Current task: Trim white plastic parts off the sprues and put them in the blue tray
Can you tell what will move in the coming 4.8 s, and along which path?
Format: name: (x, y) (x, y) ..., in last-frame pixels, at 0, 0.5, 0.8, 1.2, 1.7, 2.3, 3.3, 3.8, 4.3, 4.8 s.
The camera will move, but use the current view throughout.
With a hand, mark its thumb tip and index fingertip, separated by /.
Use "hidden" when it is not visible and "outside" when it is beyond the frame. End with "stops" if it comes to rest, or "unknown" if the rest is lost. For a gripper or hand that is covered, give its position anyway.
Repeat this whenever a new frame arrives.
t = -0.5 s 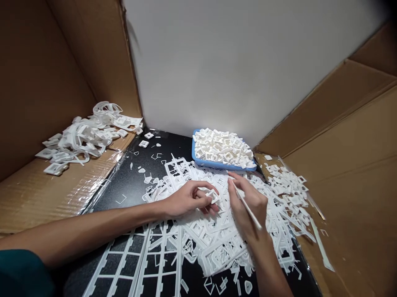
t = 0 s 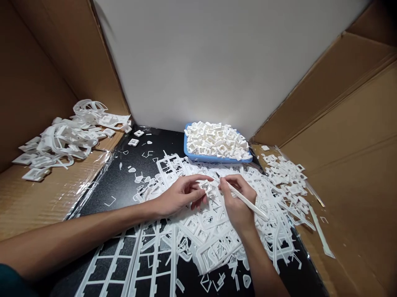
white craft knife: (243, 199) (246, 195) (246, 197) (240, 198) (246, 194) (237, 187) (242, 189) (236, 191) (235, 195) (235, 199)
small white square plastic part: (210, 189) (209, 186) (205, 187) (204, 183) (205, 184) (219, 146) hidden hidden hidden hidden
left hand: (210, 191)/(215, 181) (209, 190)/(210, 181) (206, 185)/(211, 181) (206, 182)/(207, 178) (203, 179)/(198, 185) (243, 149)/(228, 154) (208, 141)/(209, 146) (201, 193)/(195, 184) (204, 191)/(195, 178) (200, 188)/(191, 176)
right hand: (222, 179)/(222, 182) (225, 175)/(222, 182) (223, 178)/(221, 186) (217, 184)/(213, 191) (230, 174)/(221, 186) (224, 172)/(219, 183) (224, 174)/(222, 186) (216, 188)/(219, 197) (213, 189)/(213, 201) (210, 189)/(209, 199)

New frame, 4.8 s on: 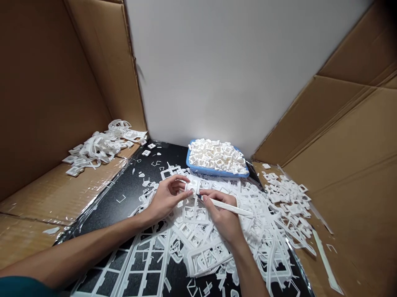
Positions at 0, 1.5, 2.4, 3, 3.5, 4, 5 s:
white craft knife: (225, 206) (220, 208) (221, 216) (216, 220) (222, 210) (210, 221) (221, 203)
left hand: (195, 193)/(190, 183) (192, 189)/(198, 183) (192, 190)/(199, 189) (194, 190)/(198, 189) (195, 198)/(195, 189) (196, 197)/(190, 192) (194, 200)/(195, 188)
right hand: (204, 195)/(203, 205) (206, 194)/(203, 201) (198, 199)/(197, 205) (199, 200)/(195, 204) (199, 197)/(202, 206) (197, 199)/(190, 194) (199, 192)/(204, 203)

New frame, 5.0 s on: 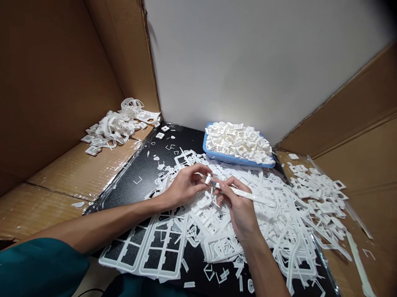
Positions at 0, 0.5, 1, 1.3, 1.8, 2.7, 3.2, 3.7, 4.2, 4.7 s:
white craft knife: (244, 195) (243, 197) (236, 207) (247, 200) (247, 196) (247, 199) (246, 198) (234, 213) (238, 210) (258, 203)
left hand: (211, 187)/(213, 175) (211, 188)/(216, 178) (214, 185)/(214, 173) (212, 177)/(217, 174) (210, 177)/(215, 175) (211, 179)/(220, 175) (212, 182)/(214, 176) (212, 181)/(213, 179) (213, 180)/(214, 177) (206, 173)/(212, 172)
right hand: (219, 181)/(223, 192) (216, 183)/(220, 193) (220, 184)/(217, 190) (221, 182)/(223, 192) (223, 184)/(229, 191) (220, 183)/(220, 190) (219, 184)/(220, 192) (216, 187)/(211, 184) (224, 185)/(219, 180) (240, 179)/(238, 183)

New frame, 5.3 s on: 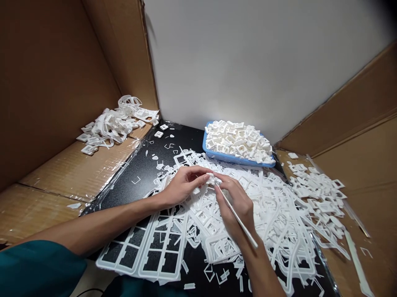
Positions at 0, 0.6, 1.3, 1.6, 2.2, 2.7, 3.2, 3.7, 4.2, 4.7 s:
white craft knife: (236, 215) (243, 203) (247, 205) (240, 203) (246, 209) (246, 205) (249, 203) (244, 204) (237, 211) (246, 203)
left hand: (212, 177)/(216, 175) (215, 182)/(214, 182) (209, 172)/(212, 170) (209, 172)/(211, 169) (205, 171)/(209, 171) (212, 183)/(213, 172) (210, 173)/(211, 176) (207, 169)/(203, 185) (212, 178)/(213, 180) (210, 181)/(217, 174)
right hand: (219, 189)/(213, 190) (235, 183)/(231, 175) (221, 185)/(220, 192) (216, 187)/(216, 193) (221, 187)/(219, 191) (222, 186)/(220, 192) (223, 187)/(222, 192) (221, 187)/(220, 191) (218, 189)/(215, 192) (219, 188)/(219, 190)

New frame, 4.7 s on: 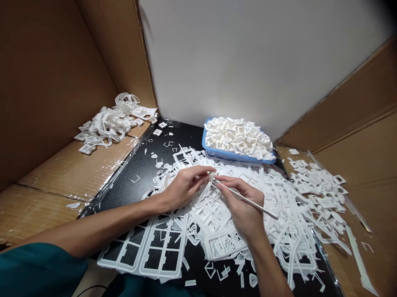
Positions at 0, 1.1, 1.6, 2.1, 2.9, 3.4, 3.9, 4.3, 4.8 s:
white craft knife: (246, 200) (219, 222) (225, 212) (249, 203) (248, 201) (236, 173) (235, 177) (235, 180) (237, 185)
small white square plastic part: (212, 175) (209, 173) (209, 176) (206, 170) (196, 168) hidden hidden hidden hidden
white plastic part with sprue scraps: hidden hidden hidden hidden hidden hidden (205, 172) (202, 162) (207, 169)
left hand: (209, 178)/(216, 171) (213, 180)/(217, 171) (212, 182)/(215, 178) (212, 176)/(211, 168) (198, 165)/(196, 165) (189, 174)/(193, 177) (200, 172)/(197, 180) (203, 165)/(195, 176) (205, 173)/(205, 179)
right hand: (219, 185)/(219, 188) (212, 190)/(203, 190) (223, 185)/(216, 183) (232, 179)/(233, 183) (223, 182)/(222, 187) (215, 175)/(221, 185) unknown

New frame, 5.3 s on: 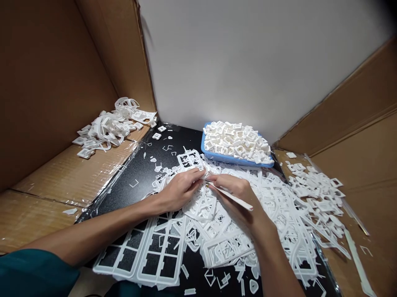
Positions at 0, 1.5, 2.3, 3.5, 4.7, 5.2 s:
white craft knife: (230, 196) (233, 185) (215, 210) (243, 197) (242, 183) (245, 182)
white plastic part with sprue scraps: (206, 174) (205, 175) (200, 170) (201, 172) (201, 167) (204, 171)
left hand: (205, 181)/(210, 182) (203, 173)/(201, 184) (202, 169)/(198, 181) (203, 178)/(196, 188) (202, 173)/(206, 178) (205, 179)/(212, 182)
right hand: (212, 185)/(206, 190) (209, 181)/(209, 181) (206, 181)/(202, 182) (222, 172)/(218, 171) (218, 171)/(219, 181) (220, 169)/(222, 181)

